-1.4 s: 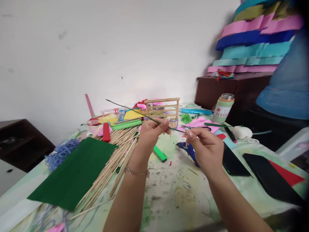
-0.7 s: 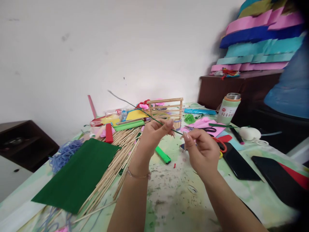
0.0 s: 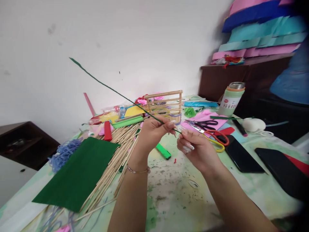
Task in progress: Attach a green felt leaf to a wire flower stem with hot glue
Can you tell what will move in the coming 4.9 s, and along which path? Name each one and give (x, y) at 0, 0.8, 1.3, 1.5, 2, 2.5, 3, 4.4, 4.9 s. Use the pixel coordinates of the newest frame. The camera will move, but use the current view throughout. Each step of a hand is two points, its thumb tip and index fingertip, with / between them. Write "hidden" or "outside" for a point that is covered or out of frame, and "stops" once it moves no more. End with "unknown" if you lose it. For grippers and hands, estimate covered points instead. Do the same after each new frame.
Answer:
green wrapped wire stem: (129, 100) (118, 111) (131, 115) (131, 116) (134, 115) (128, 115) (145, 117) (124, 114) (142, 117)
left hand: (178, 122)/(174, 129) (185, 127)/(176, 136) (174, 117)/(170, 126) (175, 117)/(172, 127) (181, 120)/(177, 130) (178, 118)/(174, 128) (185, 121)/(179, 131) (186, 121)/(181, 129) (188, 125)/(185, 134)
right hand: (181, 132)/(182, 139) (188, 129)/(184, 137) (187, 136)/(196, 135) (187, 134)/(193, 132) (189, 132)/(192, 132) (189, 135)/(193, 135) (198, 129)/(187, 128) (187, 138)/(191, 137) (192, 136)/(190, 130)

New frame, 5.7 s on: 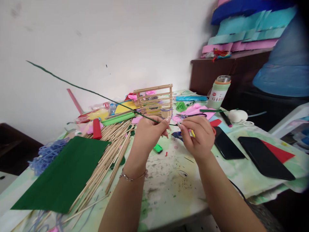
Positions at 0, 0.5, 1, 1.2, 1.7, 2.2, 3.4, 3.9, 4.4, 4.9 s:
green wrapped wire stem: (113, 101) (122, 99) (130, 107) (132, 111) (120, 104) (108, 103) (111, 107) (108, 112) (118, 112) (115, 113)
left hand: (172, 118)/(169, 129) (172, 129)/(164, 136) (167, 122)/(162, 131) (164, 119)/(161, 128) (170, 118)/(165, 129) (172, 121)/(166, 131) (170, 116)/(164, 124) (179, 120)/(171, 127) (176, 117)/(169, 127) (176, 116)/(170, 128)
right hand: (180, 126)/(179, 126) (173, 128)/(175, 135) (178, 124)/(175, 116) (175, 129)/(175, 121) (174, 127)/(172, 131) (175, 128)/(177, 133) (176, 123)/(176, 130) (178, 124)/(176, 128) (178, 128)/(174, 121) (181, 127)/(179, 128)

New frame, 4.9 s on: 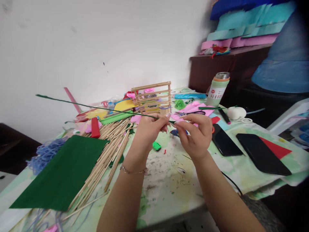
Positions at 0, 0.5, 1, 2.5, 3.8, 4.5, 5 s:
green wrapped wire stem: (111, 111) (102, 111) (102, 107) (168, 171) (156, 195) stops
left hand: (173, 114)/(168, 126) (174, 115)/(171, 128) (172, 115)/(169, 126) (159, 195)/(163, 189) (161, 164)/(162, 161) (159, 162)/(155, 163) (160, 164)/(156, 165)
right hand: (178, 125)/(176, 125) (179, 121)/(179, 122) (185, 115)/(183, 114) (170, 155)/(172, 162) (160, 162)/(158, 164) (163, 157)/(157, 154) (162, 163)/(159, 163)

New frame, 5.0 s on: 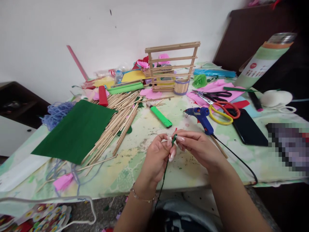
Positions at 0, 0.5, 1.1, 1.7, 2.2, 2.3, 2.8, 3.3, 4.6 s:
green wrapped wire stem: (166, 169) (166, 170) (168, 152) (166, 174) (164, 181) (164, 182) (164, 180) (168, 169) (178, 145)
left hand: (176, 139)/(169, 140) (175, 141)/(170, 135) (176, 142)/(178, 133) (181, 144)/(183, 139) (183, 145)/(183, 142) (184, 146)/(181, 142) (182, 144)/(179, 140) (183, 147)/(180, 143) (178, 145)/(182, 136)
right hand: (177, 139)/(173, 139) (179, 138)/(178, 140) (180, 140)/(177, 140) (183, 143)/(177, 134) (178, 134)/(180, 141) (179, 134)/(181, 140) (180, 136)/(177, 134) (189, 137)/(180, 130) (187, 140)/(185, 141)

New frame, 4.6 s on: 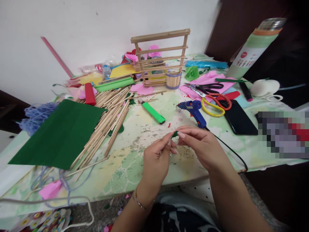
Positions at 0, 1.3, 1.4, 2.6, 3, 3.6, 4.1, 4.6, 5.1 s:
green wrapped wire stem: (170, 141) (169, 173) (170, 174) (184, 147) (172, 178) (170, 191) (171, 183) (166, 182) (167, 183)
left hand: (171, 141)/(175, 132) (183, 148)/(173, 148) (185, 149)/(173, 149) (183, 156)/(186, 151) (188, 150)/(193, 154) (187, 148)/(191, 141) (183, 146)/(185, 136) (184, 146)/(187, 137) (184, 146)/(188, 137)
right hand: (179, 135)/(177, 137) (186, 146)/(179, 147) (188, 146)/(182, 148) (186, 133)/(188, 136) (187, 142)/(187, 143) (188, 139)/(190, 137) (184, 137)/(180, 133) (184, 138)/(181, 135) (185, 138)/(182, 135)

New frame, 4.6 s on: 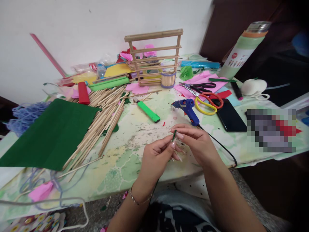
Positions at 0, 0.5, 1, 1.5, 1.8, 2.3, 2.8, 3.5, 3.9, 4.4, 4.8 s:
green wrapped wire stem: (159, 179) (159, 179) (166, 168) (165, 167) (161, 175) (161, 178) (175, 139) (170, 141) (166, 163) stops
left hand: (176, 143)/(180, 134) (177, 143)/(181, 134) (180, 144)/(179, 141) (180, 144)/(181, 141) (181, 143)/(179, 138) (179, 139)/(178, 143) (182, 140)/(180, 137) (177, 136)/(179, 132) (175, 135)/(175, 135) (175, 136)/(178, 137) (174, 135)/(176, 135)
right hand: (176, 135)/(174, 132) (177, 135)/(175, 132) (178, 134)/(177, 132) (182, 133)/(175, 132) (181, 132)/(179, 132) (182, 127)/(180, 132) (180, 129)/(178, 134) (178, 131)/(174, 130) (178, 132)/(176, 129) (178, 131)/(176, 130) (192, 123)/(187, 121)

